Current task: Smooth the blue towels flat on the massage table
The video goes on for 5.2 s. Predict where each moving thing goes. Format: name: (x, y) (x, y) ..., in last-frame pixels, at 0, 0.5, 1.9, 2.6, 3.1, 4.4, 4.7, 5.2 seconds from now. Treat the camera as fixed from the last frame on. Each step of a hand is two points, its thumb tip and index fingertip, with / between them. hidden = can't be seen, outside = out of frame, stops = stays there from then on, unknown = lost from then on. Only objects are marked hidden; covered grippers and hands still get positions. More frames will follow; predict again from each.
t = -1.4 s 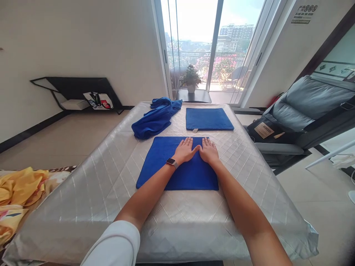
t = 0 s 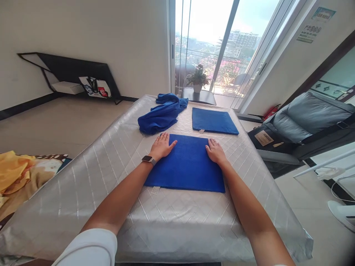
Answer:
left hand: (176, 141)/(168, 134) (177, 139)/(166, 132) (174, 139)/(167, 134) (174, 139)/(167, 134) (200, 151)/(196, 143) (174, 146)/(166, 138) (174, 146)/(166, 139) (205, 167)/(204, 153)
right hand: (207, 146)/(209, 139) (206, 145)/(209, 139) (206, 146)/(209, 140) (205, 152)/(210, 145) (206, 152)/(210, 145) (206, 152)/(211, 145) (204, 160)/(210, 152) (203, 161)/(208, 153)

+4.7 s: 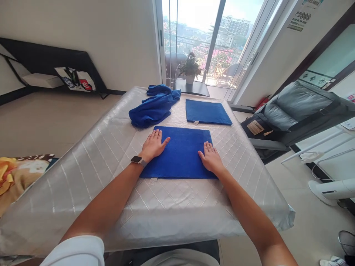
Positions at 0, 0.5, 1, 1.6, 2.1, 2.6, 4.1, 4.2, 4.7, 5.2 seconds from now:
left hand: (169, 138)/(161, 131) (201, 156)/(199, 144) (175, 156)/(171, 144) (168, 159)/(161, 147) (166, 160)/(160, 148) (210, 172)/(209, 158) (159, 170)/(154, 154) (158, 163)/(153, 148) (206, 153)/(202, 143) (167, 145)/(159, 136)
right hand: (200, 150)/(205, 142) (199, 151)/(203, 143) (199, 151)/(204, 143) (206, 161)/(210, 151) (205, 170)/(209, 158) (206, 170)/(209, 159) (200, 150)/(205, 142) stops

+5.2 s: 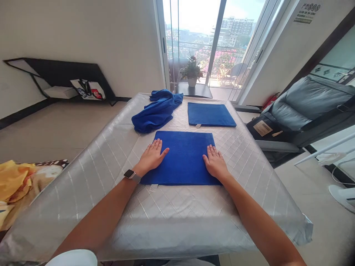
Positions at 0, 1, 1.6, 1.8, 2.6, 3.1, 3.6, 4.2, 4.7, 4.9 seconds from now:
left hand: (168, 149)/(161, 141) (167, 149)/(159, 140) (210, 148)/(206, 138) (213, 143)/(213, 137) (168, 138)/(161, 132) (168, 138)/(161, 131) (173, 136)/(163, 130) (203, 140)/(198, 134) (169, 139)/(162, 132) (169, 139)/(163, 132)

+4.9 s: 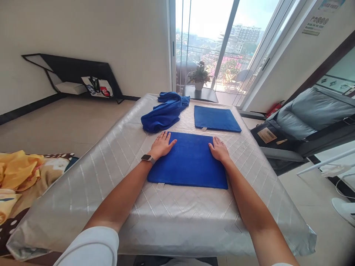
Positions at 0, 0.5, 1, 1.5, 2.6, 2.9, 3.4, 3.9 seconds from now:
left hand: (176, 140)/(169, 133) (175, 140)/(169, 133) (181, 140)/(177, 132) (209, 154)/(204, 145) (175, 148)/(167, 140) (173, 144)/(165, 135) (215, 158)/(212, 149) (174, 159)/(169, 148)
right hand: (210, 143)/(213, 138) (208, 147)/(212, 140) (208, 149)/(211, 143) (208, 150)/(211, 143) (209, 157)/(213, 149) stops

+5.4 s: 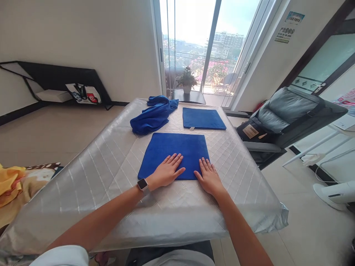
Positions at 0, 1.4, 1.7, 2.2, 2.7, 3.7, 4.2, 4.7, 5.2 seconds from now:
left hand: (184, 169)/(184, 157) (162, 173)/(158, 159) (199, 163)/(197, 151) (189, 152)/(186, 143) (162, 147)/(157, 140) (161, 144)/(158, 137) (206, 148)/(204, 140) (169, 141)/(162, 135) unknown
right hand: (195, 171)/(200, 160) (196, 153)/(201, 146) stops

